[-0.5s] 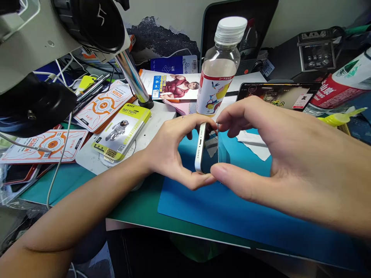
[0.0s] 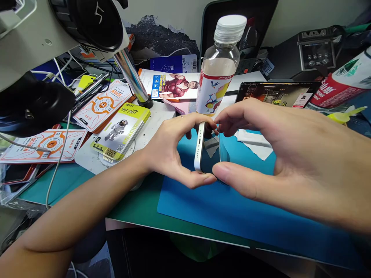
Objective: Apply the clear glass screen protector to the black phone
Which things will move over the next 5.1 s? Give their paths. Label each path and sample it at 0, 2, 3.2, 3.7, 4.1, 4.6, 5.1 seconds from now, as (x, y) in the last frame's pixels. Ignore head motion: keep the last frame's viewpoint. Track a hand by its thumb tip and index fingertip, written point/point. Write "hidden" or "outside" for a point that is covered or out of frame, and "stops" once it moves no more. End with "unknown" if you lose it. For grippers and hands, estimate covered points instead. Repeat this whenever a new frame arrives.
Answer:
black phone: (206, 148) (226, 177) stops
clear glass screen protector: (219, 145) hidden (223, 137) (214, 140) stops
white cleaning wipe: (255, 144) (255, 144) (255, 144) (250, 138) (254, 147) (254, 161) (243, 154)
left hand: (211, 179)/(219, 131) (200, 193)/(189, 161) (196, 151)/(202, 120) (194, 149)/(200, 123) (194, 149)/(201, 124) (196, 149)/(203, 126) (199, 148)/(205, 128)

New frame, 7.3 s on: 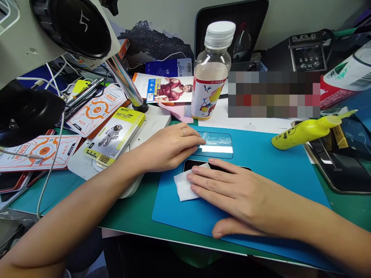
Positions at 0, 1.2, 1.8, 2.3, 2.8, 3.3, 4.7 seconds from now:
white cleaning wipe: (191, 182) (198, 170) (196, 175) (194, 180) (194, 173) (195, 179) (214, 162)
left hand: (197, 147)/(205, 147) (202, 156)/(206, 151) (207, 196)/(208, 161) (207, 197)/(208, 163) (208, 195)/(208, 163) (198, 159)/(204, 162) (205, 160)/(220, 163)
right hand: (209, 232)/(190, 188) (208, 239)/(190, 181) (211, 255)/(187, 180) (213, 254)/(186, 187) (204, 235)/(189, 183) (204, 235)/(194, 188) (216, 169)/(211, 155)

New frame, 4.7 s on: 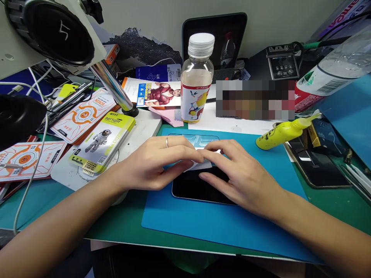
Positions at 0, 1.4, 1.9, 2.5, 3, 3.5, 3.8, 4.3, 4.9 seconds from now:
white cleaning wipe: (201, 163) (214, 173) (214, 174) (206, 166) (208, 167) (215, 169) (213, 165) (191, 188) (190, 187)
left hand: (191, 162)/(205, 164) (202, 201)/(207, 162) (197, 168)/(193, 167) (195, 165)/(188, 167) (195, 165)/(196, 165) (193, 162)/(193, 162) (187, 150)/(186, 150) (179, 142)/(186, 144) (180, 145)/(188, 147)
right hand: (203, 170)/(199, 156) (221, 167)/(215, 172) (218, 170)/(207, 173) (208, 192)/(203, 174) (211, 169)/(205, 171) (213, 166)/(208, 168) (215, 166)/(212, 166) (200, 240)/(184, 186) (200, 257)/(178, 183)

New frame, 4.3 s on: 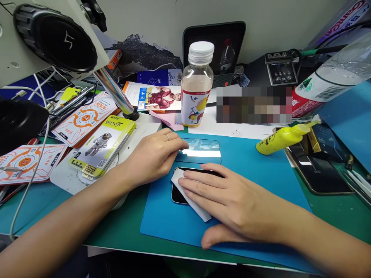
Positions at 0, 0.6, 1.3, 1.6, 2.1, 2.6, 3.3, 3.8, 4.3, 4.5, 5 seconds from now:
white cleaning wipe: (190, 194) (189, 192) (187, 190) (182, 190) (180, 198) (192, 198) (196, 192) (193, 187) (207, 192) (208, 190) (220, 189)
left hand: (179, 146)/(186, 149) (179, 149)/(188, 151) (185, 150)/(191, 151) stops
right hand: (199, 248)/(183, 192) (200, 266)/(178, 188) (190, 249)/(173, 188) (192, 267)/(171, 200) (191, 261)/(172, 211) (193, 263)/(177, 204) (196, 243)/(180, 189) (200, 250)/(182, 183) (203, 246)/(197, 199) (208, 241)/(196, 190) (216, 229)/(211, 198)

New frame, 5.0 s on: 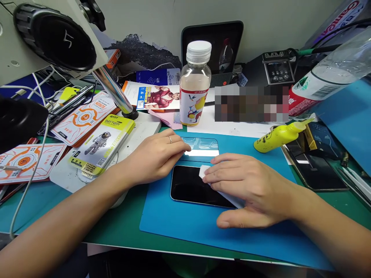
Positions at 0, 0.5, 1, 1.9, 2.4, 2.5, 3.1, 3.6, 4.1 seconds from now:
white cleaning wipe: (217, 185) (213, 180) (221, 181) (217, 174) (218, 173) (218, 174) (213, 179) (216, 175) (210, 182)
left hand: (181, 150)/(189, 152) (185, 155)/(191, 157) (192, 208)/(197, 171) (183, 195)/(191, 168) (196, 212)/(190, 157) (195, 217)/(190, 167) (192, 213)/(187, 172) (187, 202)/(185, 173) (187, 198)/(184, 173)
right hand: (214, 224)/(209, 195) (213, 193)/(200, 176) (230, 211)/(216, 175) (242, 239)/(218, 186) (228, 179)/(220, 176) (229, 177)/(222, 178) (229, 223)/(208, 182) (236, 267)/(197, 184) (260, 274)/(216, 190)

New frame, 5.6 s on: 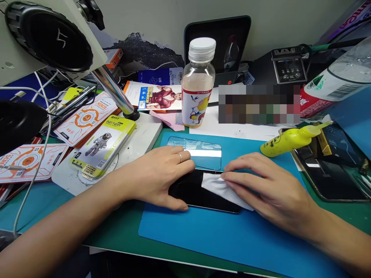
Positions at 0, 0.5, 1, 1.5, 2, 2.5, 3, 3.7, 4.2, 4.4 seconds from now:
white cleaning wipe: (225, 190) (226, 187) (222, 200) (220, 199) (213, 197) (212, 200) (210, 194) (207, 201) (206, 194) hidden
right hand: (232, 179)/(224, 181) (234, 213)/(221, 205) (232, 217)/(231, 216) (229, 209)/(213, 201) (228, 263)/(199, 187) (229, 267)/(198, 187) (229, 269)/(196, 186) (225, 269)/(191, 188) (225, 273)/(191, 185) unknown

